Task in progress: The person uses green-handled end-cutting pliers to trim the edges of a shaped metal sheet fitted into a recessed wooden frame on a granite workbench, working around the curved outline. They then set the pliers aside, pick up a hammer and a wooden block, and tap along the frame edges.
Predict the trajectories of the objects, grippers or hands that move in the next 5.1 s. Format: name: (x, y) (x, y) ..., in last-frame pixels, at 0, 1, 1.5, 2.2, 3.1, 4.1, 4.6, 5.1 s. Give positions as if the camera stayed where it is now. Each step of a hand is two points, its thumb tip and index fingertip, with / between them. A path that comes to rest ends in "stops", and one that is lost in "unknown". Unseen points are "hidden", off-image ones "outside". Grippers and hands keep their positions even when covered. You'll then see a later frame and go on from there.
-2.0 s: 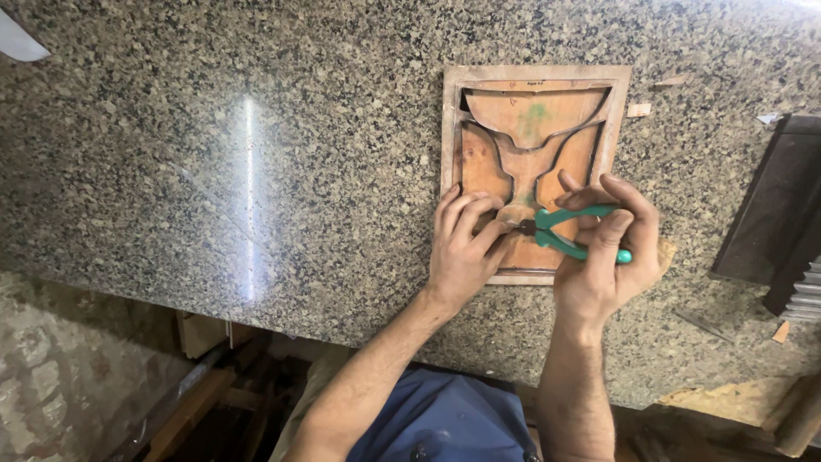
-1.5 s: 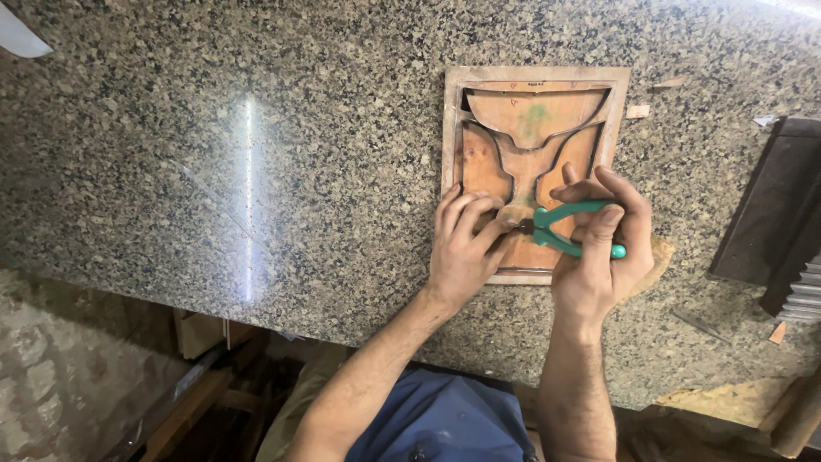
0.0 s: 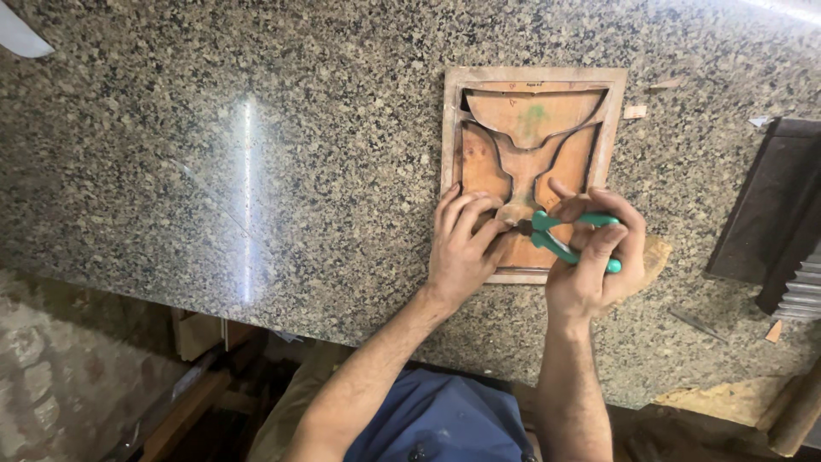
green-handled cutting pliers: (559, 234) (558, 232) (562, 234) (564, 234) (552, 224) (573, 270) (569, 248) (562, 255)
right hand: (617, 230)/(594, 198) (611, 226)/(603, 186) (617, 227)/(612, 188) (623, 227)/(628, 180) (619, 167)/(581, 191) (617, 251)/(596, 227) (629, 249)/(637, 200) (616, 266)/(599, 233)

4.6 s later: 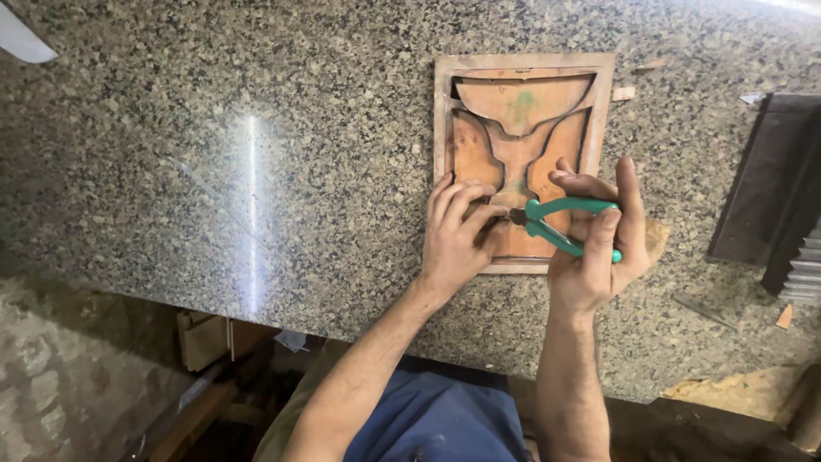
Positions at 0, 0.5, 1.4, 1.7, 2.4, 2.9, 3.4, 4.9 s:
green-handled cutting pliers: (558, 222) (552, 229) (584, 246) (590, 271) (584, 259) (566, 244) (561, 241) (566, 270)
right hand: (618, 218)/(625, 170) (606, 236)/(588, 205) (662, 272)/(667, 221) (657, 299)/(663, 250) (635, 263)/(644, 218) (621, 257)/(624, 205) (614, 255)/(615, 202) (600, 287)/(596, 253)

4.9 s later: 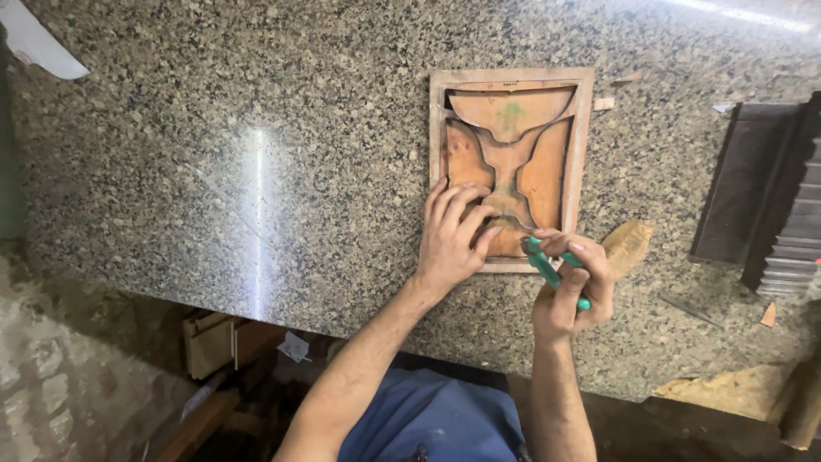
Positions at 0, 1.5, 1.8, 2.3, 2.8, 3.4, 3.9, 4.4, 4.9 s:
green-handled cutting pliers: (549, 262) (541, 209) (538, 195) (525, 182) (581, 252) (618, 337) (606, 340) (581, 336) (594, 344)
wooden frame with shaped metal strips: (507, 171) (507, 171) (507, 171) (507, 171) (507, 171) (505, 174) (503, 173) (441, 183) (453, 173)
left hand: (496, 228)/(491, 213) (499, 227)/(495, 208) (499, 225)/(494, 207) (501, 225)/(491, 217) (500, 221)/(490, 214) (499, 251)/(489, 199) (505, 267)/(522, 213) (367, 238)/(399, 193) (434, 260)/(388, 206)
right hand: (580, 276)/(576, 246) (591, 179)/(575, 157) (583, 159)/(560, 147) (559, 97)/(542, 136) (644, 217)/(612, 222) (662, 317)/(632, 311) (598, 316)/(586, 314) (567, 315)/(564, 311) (612, 329)/(602, 305)

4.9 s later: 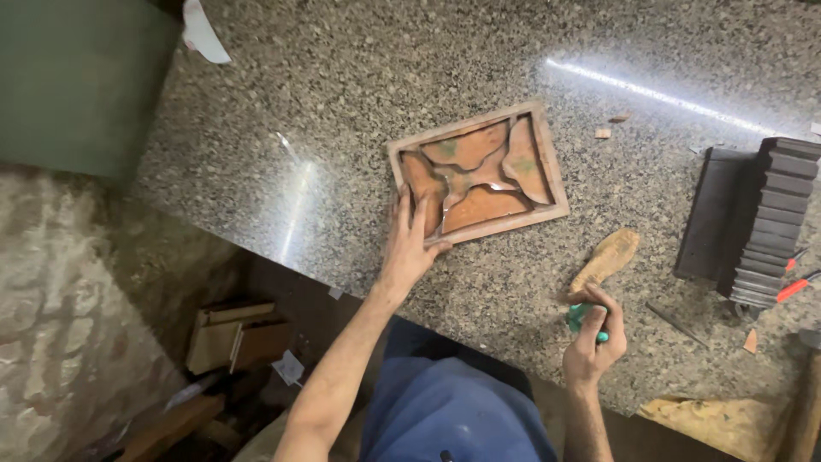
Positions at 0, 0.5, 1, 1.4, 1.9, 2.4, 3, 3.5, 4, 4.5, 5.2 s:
green-handled cutting pliers: (584, 321) (558, 235) (538, 218) (531, 214) (528, 214) (527, 218) (524, 193) (560, 222) (547, 218) (534, 210) (529, 207)
wooden frame with shaped metal strips: (480, 176) (507, 178) (507, 179) (509, 180) (509, 180) (509, 180) (506, 179) stops
left hand: (453, 247)/(425, 190) (494, 242)/(490, 211) (508, 236)/(498, 221) (503, 235)/(498, 224) (501, 231)/(499, 221) (504, 236)/(499, 228) (502, 233)/(497, 227) (503, 233)/(498, 218) (507, 237)/(499, 222) (503, 238)/(498, 227) (502, 237)/(497, 229)
right hand: (599, 305)/(593, 289) (587, 240)/(589, 217) (571, 226)/(571, 201) (564, 222)/(559, 198) (559, 221)/(557, 195) (568, 203)/(548, 213) (533, 136)/(524, 152) (600, 196)/(581, 197) (581, 208)/(589, 182) (565, 197)/(562, 175) (563, 177)/(544, 183)

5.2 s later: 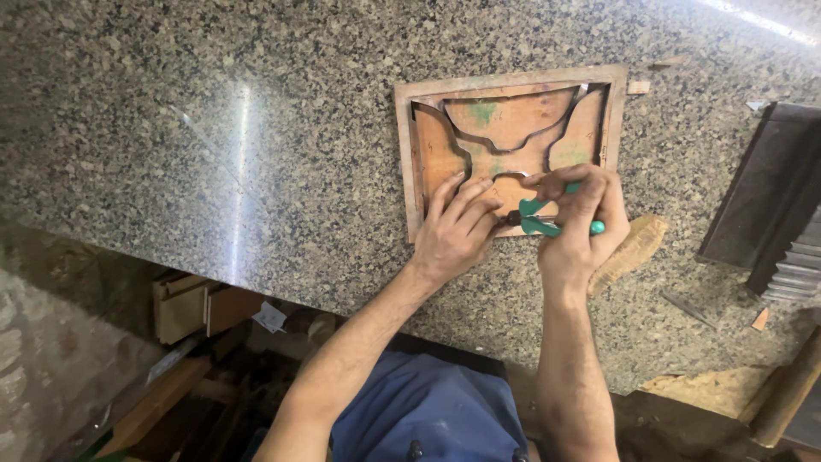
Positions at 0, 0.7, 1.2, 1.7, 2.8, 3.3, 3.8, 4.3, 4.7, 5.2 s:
green-handled cutting pliers: (545, 216) (526, 170) (565, 254) (576, 257) (541, 251) (579, 243) (557, 239) (588, 257) (597, 254) (567, 204)
wooden frame with shaped metal strips: (508, 154) (508, 156) (512, 158) (512, 158) (512, 158) (512, 158) (512, 158) (512, 158) (511, 167) (513, 177)
left hand: (499, 224)/(493, 217) (496, 222)/(493, 214) (503, 224)/(496, 215) (498, 224)/(493, 219) (501, 235)/(499, 214) (509, 234)/(500, 214) (503, 234)/(501, 215) (504, 241)/(503, 219) (507, 249)/(507, 226) (510, 217)/(501, 196)
right hand: (598, 179)/(565, 178) (538, 81)/(526, 108) (603, 227)/(585, 215) (606, 259)/(601, 222) (590, 251)/(565, 247) (647, 262)/(658, 208) (611, 254)/(609, 204) (622, 273)/(637, 226) (658, 267)/(665, 222) (634, 215)/(617, 178)

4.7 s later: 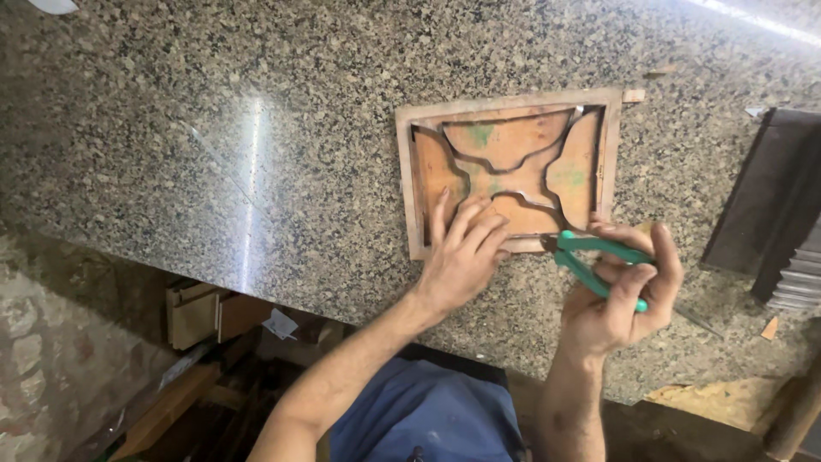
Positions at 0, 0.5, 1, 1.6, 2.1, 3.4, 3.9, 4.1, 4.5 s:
green-handled cutting pliers: (590, 261) (558, 211) (551, 207) (548, 210) (544, 211) (575, 235) (555, 209) (551, 209) (542, 223)
left hand: (505, 256)/(505, 233) (508, 224)/(499, 203) (504, 223)/(498, 206) (504, 224)/(499, 208) (504, 224)/(500, 206) (500, 219)/(490, 204) (497, 223)/(495, 204) stops
right hand: (651, 274)/(658, 228) (624, 222)/(608, 185) (611, 220)/(595, 185) (601, 225)/(591, 186) (598, 223)/(579, 192) (622, 220)/(619, 173) (601, 209)/(620, 157) (597, 212)/(605, 162) (594, 225)/(569, 214)

